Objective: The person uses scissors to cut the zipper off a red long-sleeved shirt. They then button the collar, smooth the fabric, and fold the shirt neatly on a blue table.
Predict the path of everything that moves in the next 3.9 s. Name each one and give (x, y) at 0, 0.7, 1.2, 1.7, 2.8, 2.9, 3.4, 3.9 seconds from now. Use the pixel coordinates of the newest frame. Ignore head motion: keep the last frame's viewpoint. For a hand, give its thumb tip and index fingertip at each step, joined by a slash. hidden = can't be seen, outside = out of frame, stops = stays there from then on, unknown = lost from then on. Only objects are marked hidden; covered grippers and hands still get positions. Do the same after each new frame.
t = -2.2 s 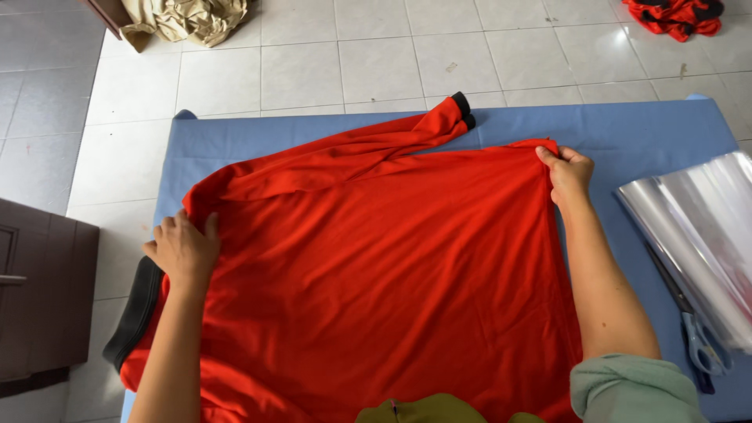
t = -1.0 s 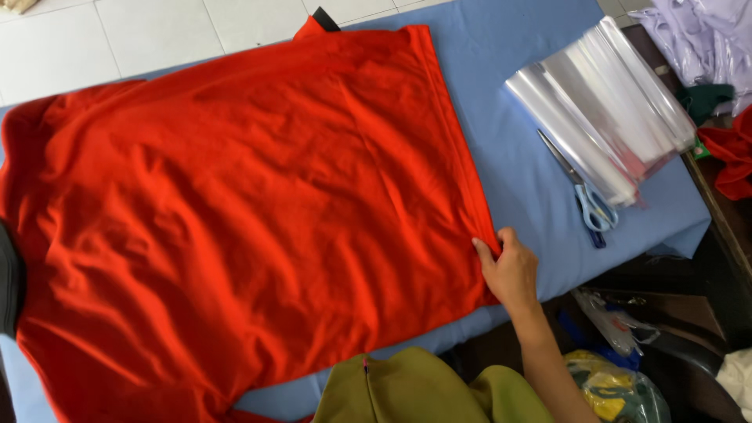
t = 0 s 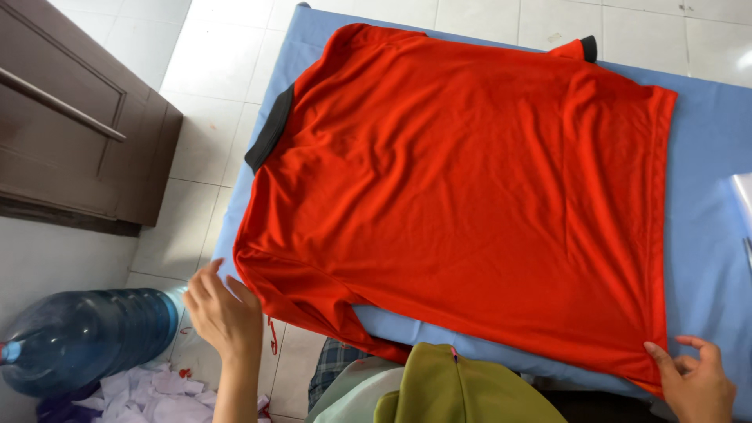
red long-sleeved shirt with black collar and cuffs: (452, 188) (451, 195) (450, 195) (462, 197) (472, 150) (473, 150) (466, 158) (467, 155)
left hand: (236, 293)/(229, 283) (266, 343)/(248, 333) unknown
right hand: (649, 352)/(679, 356) (641, 409)/(645, 368) (704, 401)/(681, 375) (676, 379)/(664, 370) (662, 251)/(679, 251) (664, 251)/(681, 249) (663, 255)/(684, 251) (664, 263)/(688, 265)

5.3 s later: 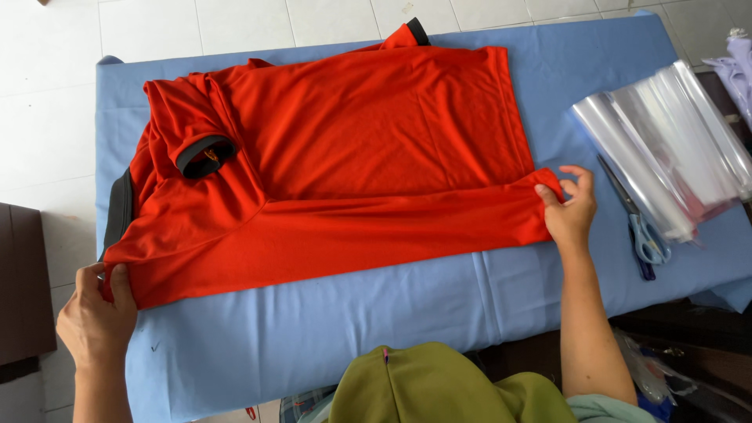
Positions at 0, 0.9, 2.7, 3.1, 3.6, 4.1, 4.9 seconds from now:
red long-sleeved shirt with black collar and cuffs: (341, 176) (342, 169) (356, 232) (349, 239) (357, 235) (341, 265) (361, 237)
left hand: (117, 273)/(104, 282) (132, 262)/(108, 301) (136, 359)/(80, 350) (209, 334)/(159, 318) (117, 419)/(70, 414) (168, 375)/(102, 373) (184, 369)/(194, 331)
right hand: (535, 195)/(556, 179) (531, 206)/(558, 219) (537, 242)/(564, 221) (246, 232)/(245, 244) (219, 205)/(246, 212) (262, 181)/(263, 172) (484, 252)/(508, 265)

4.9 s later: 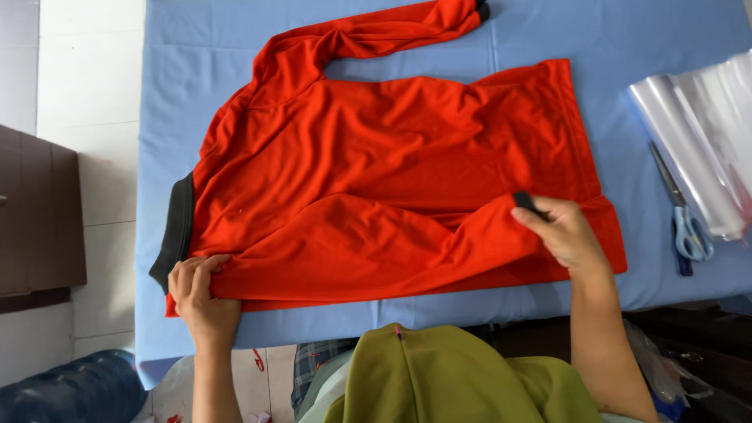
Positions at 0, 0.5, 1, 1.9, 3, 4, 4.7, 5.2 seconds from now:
red long-sleeved shirt with black collar and cuffs: (399, 194) (402, 192) (397, 192) (396, 195) (384, 187) (390, 186) (383, 184) (389, 179)
left hand: (218, 301)/(230, 266) (228, 298)/(235, 270) (217, 303)/(234, 270) (260, 225)/(232, 197) (165, 202)/(178, 214) (159, 197)/(156, 206) (183, 112)/(187, 129) (192, 98)/(188, 112)
right hand: (523, 223)/(546, 238) (535, 249)/(522, 236) (531, 243)/(531, 216) (473, 248)/(487, 201) (231, 220)/(225, 212) (281, 396)/(276, 396) (537, 81)/(542, 64) (546, 77)/(564, 75)

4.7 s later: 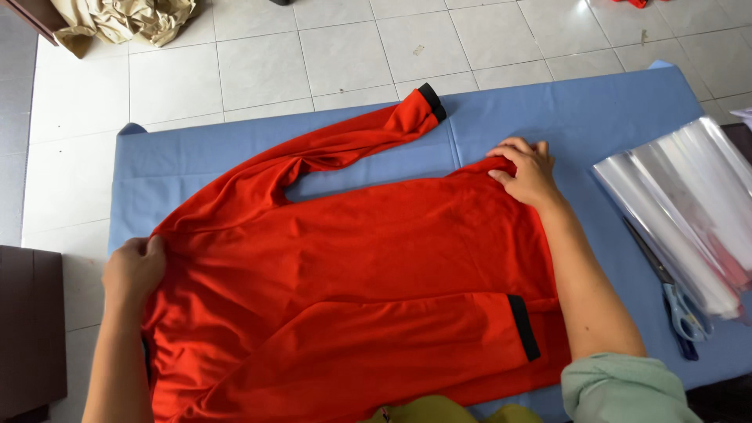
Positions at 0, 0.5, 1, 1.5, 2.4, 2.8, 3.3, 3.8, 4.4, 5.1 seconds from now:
red long-sleeved shirt with black collar and cuffs: (358, 294) (365, 286) (362, 284) (365, 286) (363, 320) (369, 344) (379, 347) (367, 337) (385, 337) (356, 350)
left hand: (150, 245)/(157, 256) (160, 227)/(157, 240) (162, 226)/(156, 240) (164, 223)/(158, 239) (125, 290)/(128, 295) (173, 377)/(174, 363) (192, 329)/(199, 311) (321, 201)/(308, 191) outside (147, 309)/(149, 321)
right hand: (500, 172)/(501, 155) (508, 164)/(526, 160) (532, 195)/(554, 206) (515, 189)/(534, 165) (592, 234)/(582, 231) (611, 314)/(583, 297) (621, 313)/(584, 298) (556, 250)/(577, 242) (557, 242)/(581, 236) (569, 243)/(573, 240)

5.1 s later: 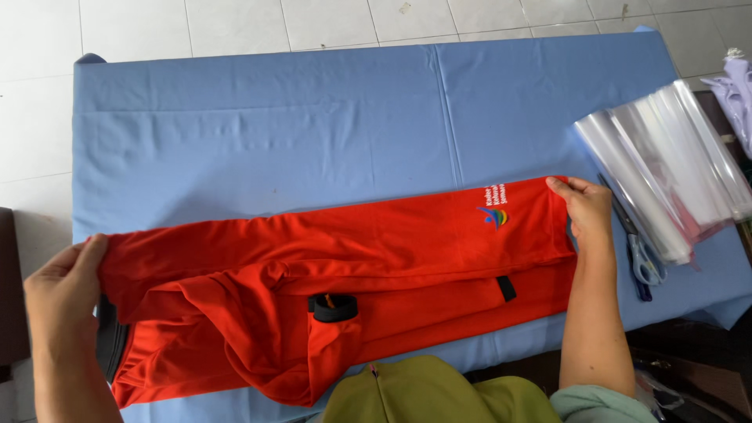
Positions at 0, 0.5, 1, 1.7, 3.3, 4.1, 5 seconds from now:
red long-sleeved shirt with black collar and cuffs: (341, 288) (360, 281) (356, 274) (347, 277) (360, 266) (360, 257) (341, 276)
left hand: (118, 245)/(120, 260) (85, 247)/(95, 262) (112, 239)/(119, 243) (130, 236)/(112, 237) (97, 241)/(96, 226) (73, 259)/(65, 241) (121, 405)/(111, 400)
right hand: (545, 189)/(549, 187) (533, 172)/(537, 172) (527, 171)/(542, 183) (543, 174)/(556, 179) (544, 169)/(556, 172) (509, 182)/(538, 169) (485, 200)/(514, 173)

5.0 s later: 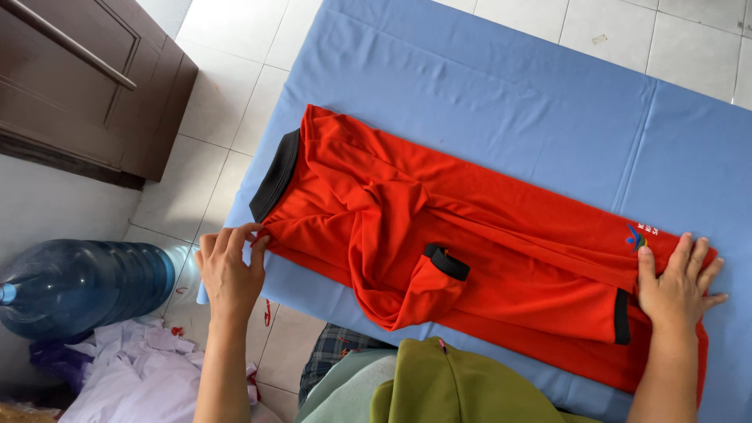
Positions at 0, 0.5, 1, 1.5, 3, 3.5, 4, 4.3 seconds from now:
red long-sleeved shirt with black collar and cuffs: (476, 244) (477, 247) (484, 253) (473, 249) (473, 255) (462, 257) (450, 279) (436, 306)
left hand: (267, 244)/(262, 237) (244, 257)/(250, 253) (343, 182)/(348, 169) (330, 174)/(328, 187) (327, 160)/(326, 178) (342, 171)/(339, 185) (369, 360)/(392, 321) outside

